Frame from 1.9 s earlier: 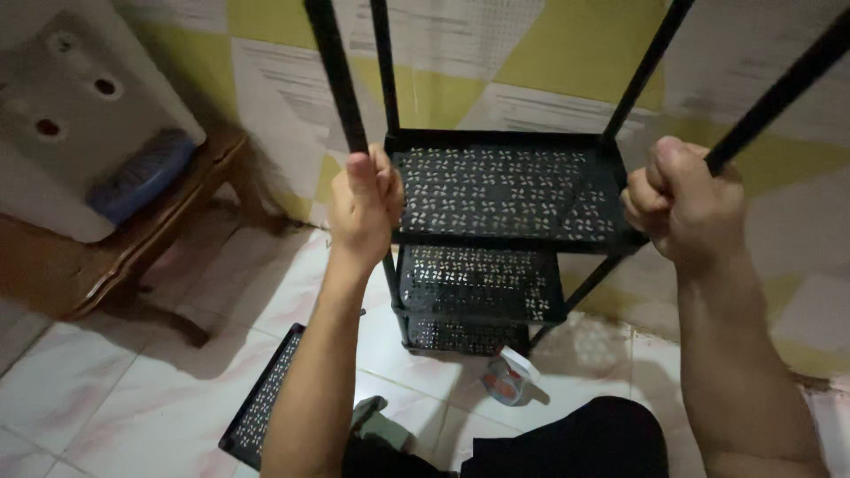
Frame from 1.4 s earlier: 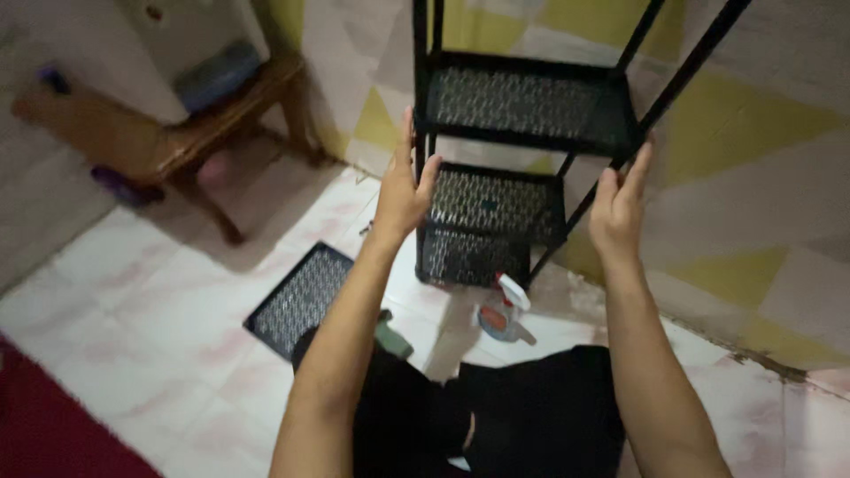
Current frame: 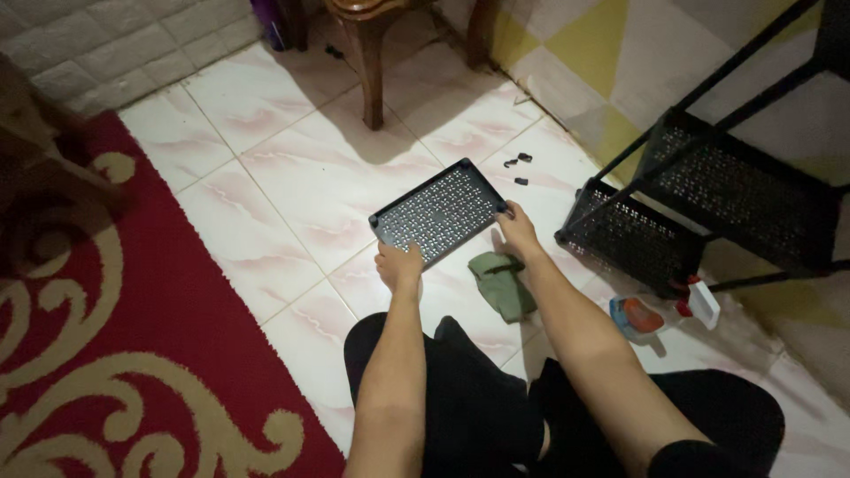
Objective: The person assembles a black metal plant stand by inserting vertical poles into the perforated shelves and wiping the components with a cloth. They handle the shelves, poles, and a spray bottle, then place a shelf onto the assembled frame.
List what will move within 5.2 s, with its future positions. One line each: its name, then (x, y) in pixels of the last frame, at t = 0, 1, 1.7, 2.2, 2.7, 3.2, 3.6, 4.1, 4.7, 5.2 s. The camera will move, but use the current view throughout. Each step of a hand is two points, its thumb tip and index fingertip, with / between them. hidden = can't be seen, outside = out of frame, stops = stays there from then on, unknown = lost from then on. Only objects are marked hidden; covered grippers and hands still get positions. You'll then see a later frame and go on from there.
black perforated shelf tray: (440, 214) (504, 219) (480, 234) (467, 212) (464, 213) (458, 206) (440, 195) (427, 196) (444, 201) (446, 224)
spray bottle: (653, 312) (655, 304) (529, 240) (495, 272) (556, 213) (581, 259) (584, 257) (550, 182) (556, 189) (556, 189)
green cloth: (502, 284) (502, 284) (502, 284) (502, 284) (502, 284) (502, 284) (502, 284) (502, 284) (501, 268) (492, 179)
left hand: (412, 243)/(381, 244) (434, 241)/(430, 235) (409, 238)/(420, 241) (393, 223)/(406, 227) (389, 224)/(406, 224) (380, 226)/(400, 224) (369, 229)/(387, 227) (360, 233)/(379, 227) (375, 230)/(393, 229) (388, 235)/(389, 228)
right hand: (494, 212)/(505, 196) (668, 287)/(686, 286) (511, 242)/(517, 234) (480, 274)/(489, 266) (530, 205)/(534, 200) (562, 250)/(566, 237) (581, 245)/(600, 217) (551, 168)/(575, 146) (509, 283)/(506, 263) (471, 205)/(489, 176)

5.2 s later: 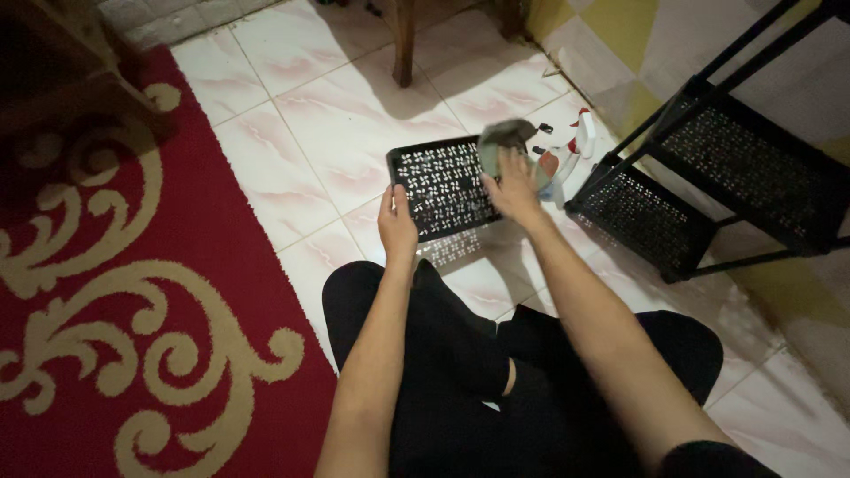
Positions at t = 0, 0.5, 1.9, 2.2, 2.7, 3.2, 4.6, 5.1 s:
black perforated shelf tray: (454, 186) (466, 188) (530, 246) (520, 237) (525, 240) (519, 235) (530, 241) (531, 237)
green cloth: (505, 147) (450, 216) (489, 236) (575, 239) (475, 254) (519, 214) (482, 220) (566, 244)
left hand: (397, 189)/(400, 185) (394, 189)/(394, 186) (450, 212)/(460, 211) (447, 213)/(456, 212) (447, 210)/(460, 212) (442, 209)/(452, 209) (451, 209)/(458, 211) (455, 214)/(464, 209)
right hand: (482, 172)/(504, 146) (458, 254)/(442, 240) (472, 257)/(476, 234) (561, 248)/(576, 232) (475, 292)/(465, 270) (472, 229)/(488, 204) (467, 248)/(469, 220) (557, 270)/(579, 252)

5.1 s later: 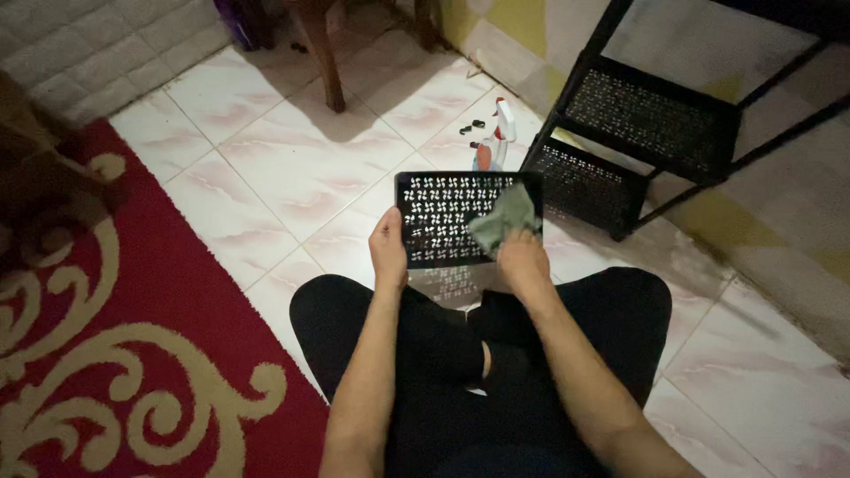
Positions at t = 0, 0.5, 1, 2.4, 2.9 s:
black perforated shelf tray: (469, 218) (481, 217) (534, 251) outside outside
green cloth: (506, 219) (518, 214) (548, 177) (623, 287) (623, 287)
left hand: (394, 211)/(403, 206) (425, 227)/(414, 205) (516, 282)/(525, 286) outside outside
right hand: (502, 243)/(518, 223) (533, 216)/(529, 207) (553, 203)/(546, 174) outside outside

